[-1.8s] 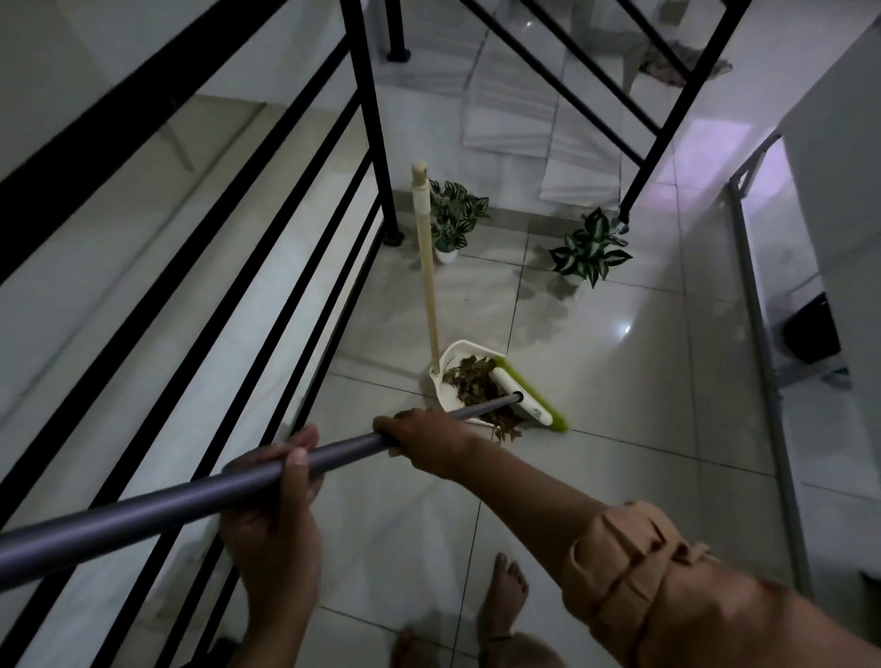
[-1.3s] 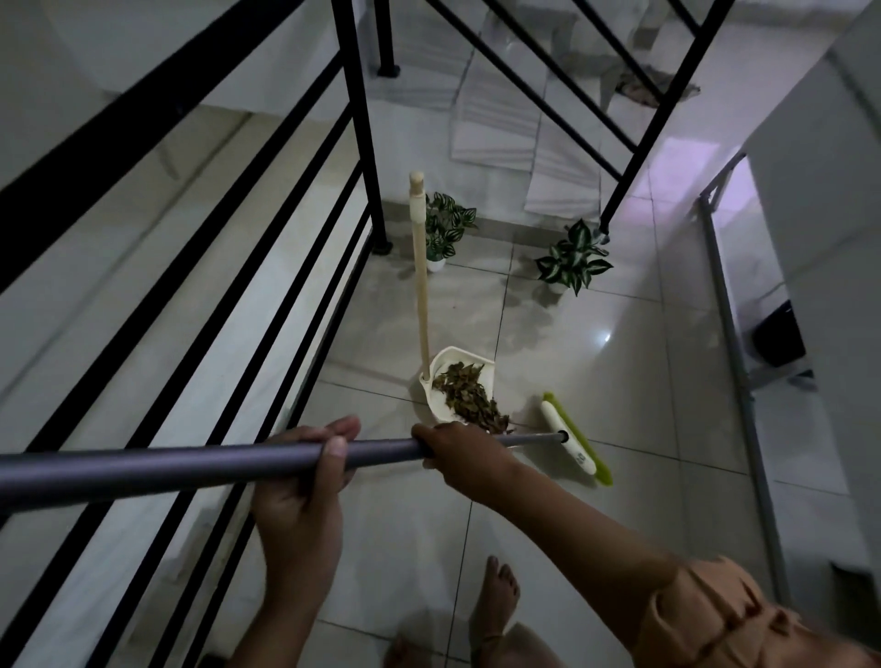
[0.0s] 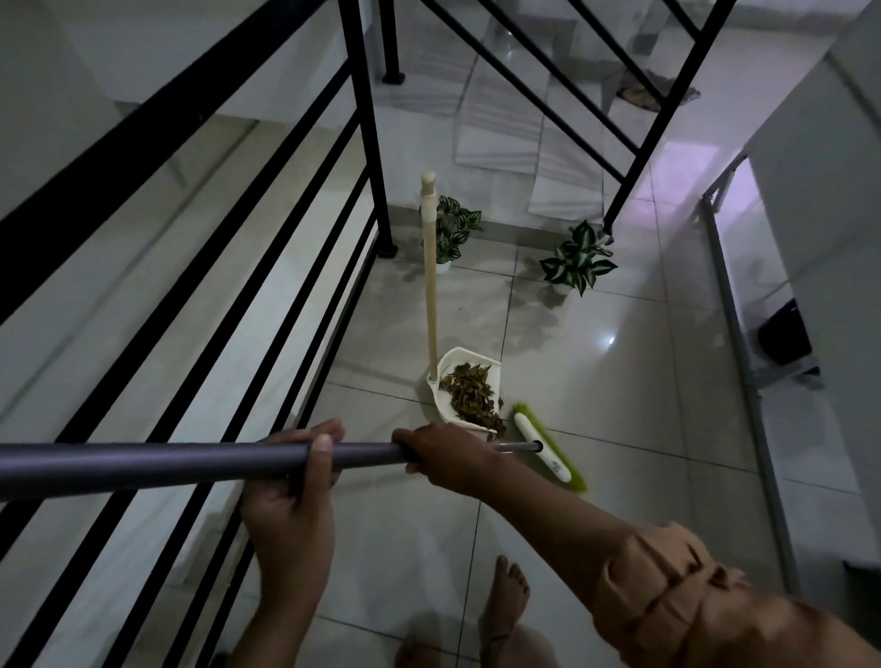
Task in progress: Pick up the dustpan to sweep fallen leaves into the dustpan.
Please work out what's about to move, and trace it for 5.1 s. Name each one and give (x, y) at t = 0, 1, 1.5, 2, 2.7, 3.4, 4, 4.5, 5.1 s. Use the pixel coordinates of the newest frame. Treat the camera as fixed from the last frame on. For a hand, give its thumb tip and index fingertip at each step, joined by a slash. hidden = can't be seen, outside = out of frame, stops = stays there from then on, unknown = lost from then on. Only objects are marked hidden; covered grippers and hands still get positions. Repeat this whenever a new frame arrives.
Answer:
broom with gray handle and green bristles: (496, 448) (465, 428) (469, 433) (433, 444) (465, 422) (498, 448) (449, 433) (516, 475) (586, 357)
left hand: (325, 439)/(327, 432) (326, 446)/(330, 436) (344, 449)/(326, 443) (240, 492)/(283, 454) (299, 428)/(325, 411) (299, 445)/(329, 423) (188, 471)/(245, 435) (290, 455)/(332, 427) (597, 175)/(580, 178)
right hand: (409, 461)/(396, 442) (402, 450)/(392, 430) (413, 453)/(403, 429) (375, 461)/(373, 446) (407, 434)/(405, 424) (422, 451)/(418, 440) (354, 442)/(355, 425) (419, 456)/(416, 443) (559, 309)/(554, 300)

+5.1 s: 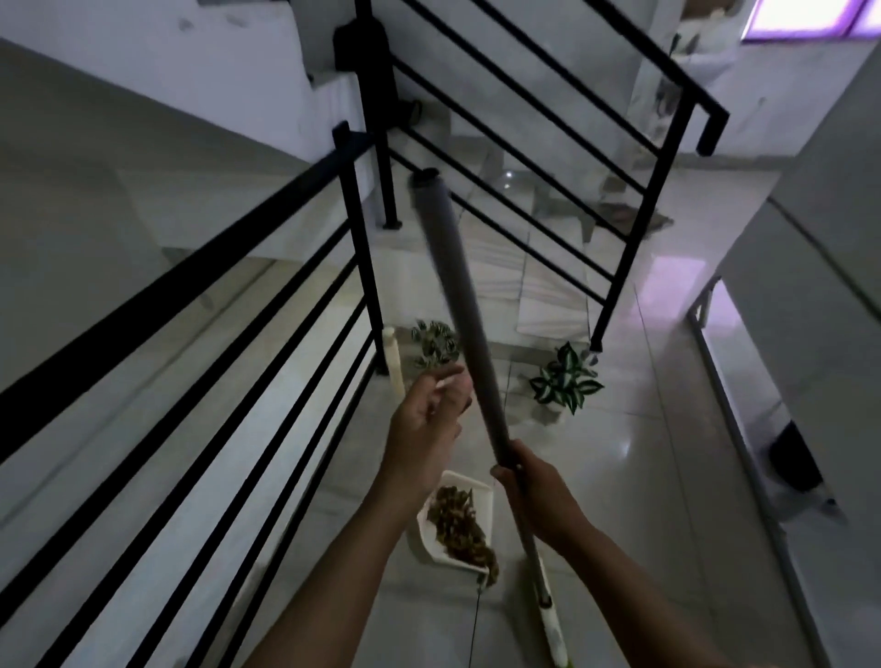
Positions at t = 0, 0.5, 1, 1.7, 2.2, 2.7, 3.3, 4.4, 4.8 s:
broom with gray handle and green bristles: (520, 516) (579, 416) (561, 395) (557, 394) (543, 411) (550, 424) (582, 452) (630, 543) (656, 557)
cream long-handled dustpan: (450, 516) (455, 502) (447, 495) (439, 494) (429, 527) (435, 541) (421, 587) (459, 644) outside
pile of dry leaves: (458, 526) (458, 526) (458, 513) (453, 506) (444, 533) (445, 549) (420, 601) (456, 636) (485, 656)
left hand: (477, 373)/(472, 368) (424, 378)/(398, 367) (407, 358)/(392, 347) (304, 409)/(298, 410) (222, 528)/(217, 534) (233, 586)/(225, 604) (317, 523)/(286, 525) (378, 553)/(348, 559) (379, 578)/(317, 566)
right hand: (492, 465)/(490, 454) (577, 381)/(572, 367) (569, 373)/(564, 359) (569, 365)/(564, 351) (542, 374)/(537, 359) (544, 385)/(535, 370) (575, 406)/(565, 387) (627, 492)/(615, 466) (644, 515)/(623, 484)

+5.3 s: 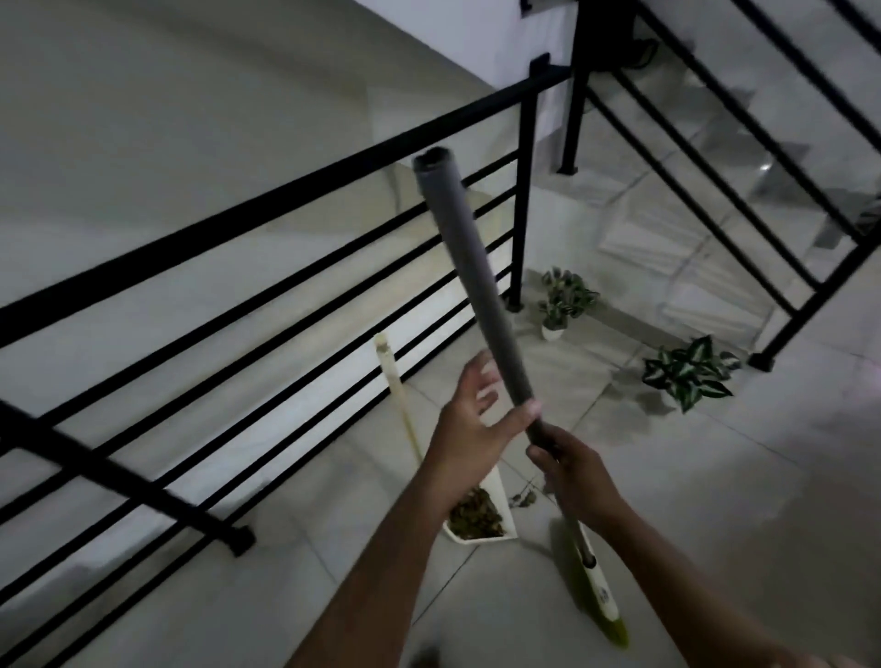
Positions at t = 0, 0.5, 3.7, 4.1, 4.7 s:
broom with gray handle and green bristles: (564, 507) (582, 550) (485, 542) (436, 549) (422, 553)
left hand: (540, 400)/(502, 343) (408, 447)/(407, 439) (238, 584)/(327, 553) unknown
right hand: (526, 446)/(520, 426) (477, 513)/(473, 486) (426, 564)/(430, 550) (358, 584)/(364, 562) (346, 581)/(357, 562)

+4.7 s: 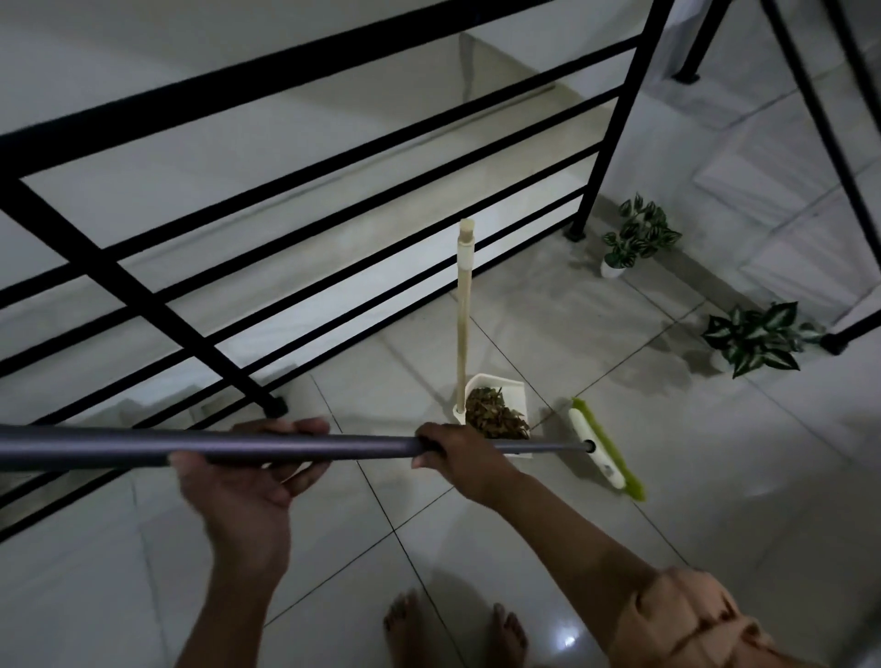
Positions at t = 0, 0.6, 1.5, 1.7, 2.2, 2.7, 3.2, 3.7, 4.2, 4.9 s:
broom with gray handle and green bristles: (501, 446) (434, 459) (536, 448) (526, 443) (484, 368) (627, 380) (648, 334) (645, 340) (674, 374) (699, 395)
cream long-handled dustpan: (490, 408) (490, 408) (490, 408) (490, 408) (490, 408) (490, 408) (490, 408) (491, 387) (495, 389) (563, 394)
pile of dry leaves: (494, 415) (494, 415) (494, 415) (494, 415) (494, 415) (494, 415) (494, 415) (488, 399) (493, 400) (562, 404)
left hand: (182, 442)/(299, 419) (96, 496)/(230, 457) (283, 378)/(356, 371) (237, 384)/(324, 375) (332, 252)/(406, 274) (545, 251)/(564, 254) (477, 306)/(445, 279) (481, 259)/(470, 255) (479, 254)/(468, 253) (454, 276)/(447, 285)
right hand: (408, 457)/(417, 443) (354, 472)/(361, 458) (437, 428)/(438, 418) (414, 430)/(416, 419) (464, 382)/(467, 371) (620, 322)/(617, 324) (681, 294)/(675, 290) (690, 323)/(687, 312) (727, 358)/(734, 355) (758, 379)/(769, 378)

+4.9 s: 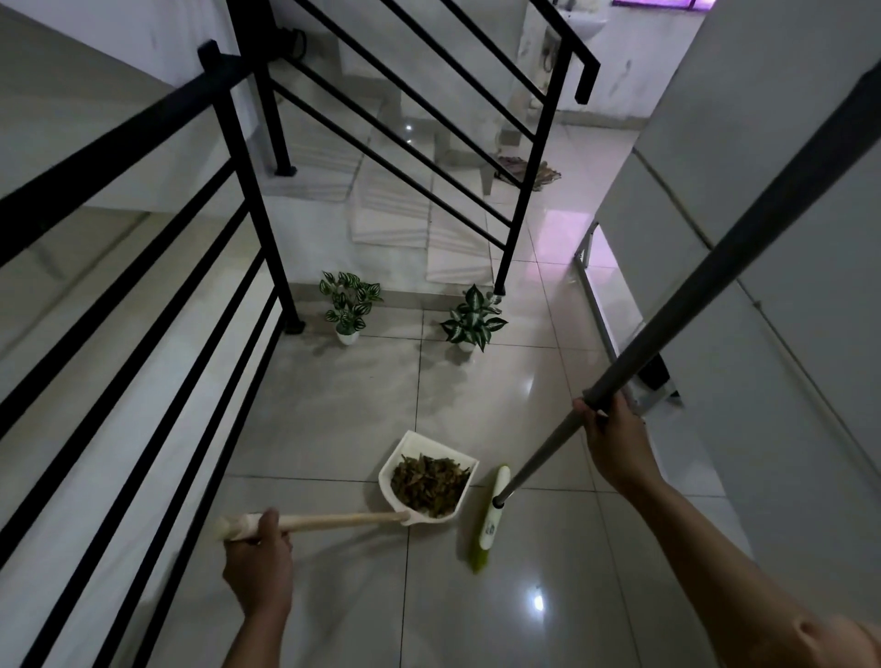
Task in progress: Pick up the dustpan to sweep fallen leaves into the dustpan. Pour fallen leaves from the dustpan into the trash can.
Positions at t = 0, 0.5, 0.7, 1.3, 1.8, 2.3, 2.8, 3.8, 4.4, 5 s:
broom with gray handle and green bristles: (559, 438) (551, 438) (561, 437) (612, 401) (651, 425) (725, 521) outside hidden hidden hidden
cream long-handled dustpan: (427, 479) (422, 497) (424, 495) (453, 473) (468, 480) (486, 502) (541, 603) outside outside hidden
pile of dry leaves: (429, 485) (421, 507) (423, 505) (445, 477) (463, 479) (484, 498) (542, 593) outside outside hidden
left hand: (274, 510)/(269, 522) (305, 488)/(293, 496) (327, 449)/(313, 453) (397, 338)/(372, 336) (465, 304)/(455, 304) (558, 338)/(553, 331) (724, 455)/(725, 441) unknown
right hand: (579, 403)/(578, 394) (568, 403)/(570, 394) (577, 406)/(577, 397) (625, 358)/(625, 339) (678, 388)/(692, 372) (797, 496)/(823, 485) outside unknown

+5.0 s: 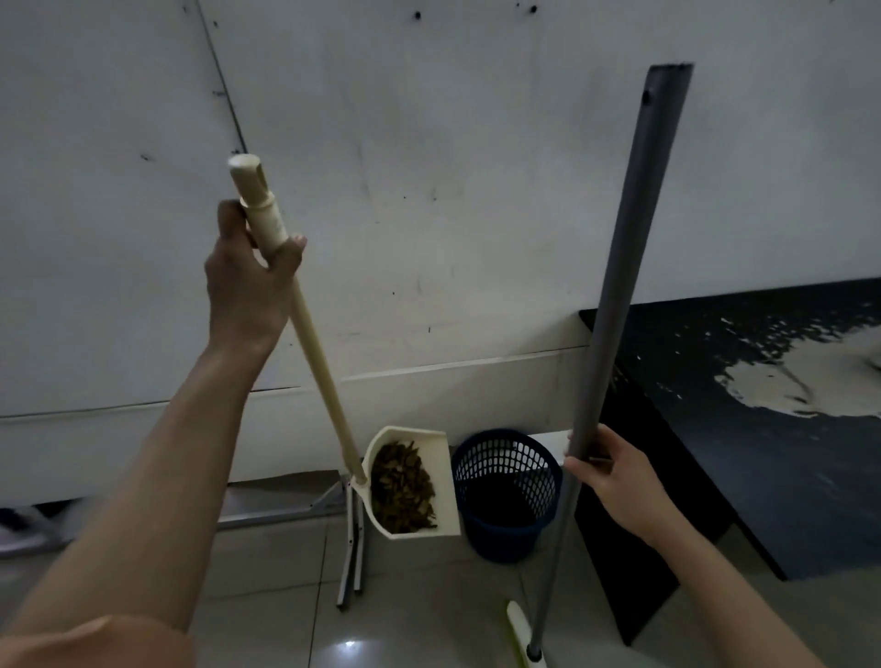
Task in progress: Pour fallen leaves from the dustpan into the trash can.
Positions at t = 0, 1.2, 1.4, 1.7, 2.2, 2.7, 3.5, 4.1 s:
broom with gray handle and green bristles: (567, 503) (634, 540) (636, 543) (644, 549) (649, 549) (651, 552) (670, 556) (678, 558)
cream long-handled dustpan: (406, 483) (512, 442) (521, 446) (536, 445) (550, 444) (557, 476) (566, 419) (575, 441)
pile of dry leaves: (402, 486) (509, 446) (517, 448) (533, 450) (547, 455) (566, 475) hidden hidden
left hand: (300, 228)/(264, 214) (496, 330)/(469, 307) (510, 339)/(478, 316) (540, 358)/(510, 335) (560, 380)/(543, 355) (594, 416)/(587, 382) (632, 456)/(628, 422) (637, 505)/(651, 471)
right hand: (561, 464)/(563, 439) (624, 504)/(631, 482) (624, 506)/(632, 482) (631, 512)/(638, 487) (636, 512)/(644, 486) (642, 521)/(647, 497) (660, 520)/(667, 497) (666, 526)/(674, 501)

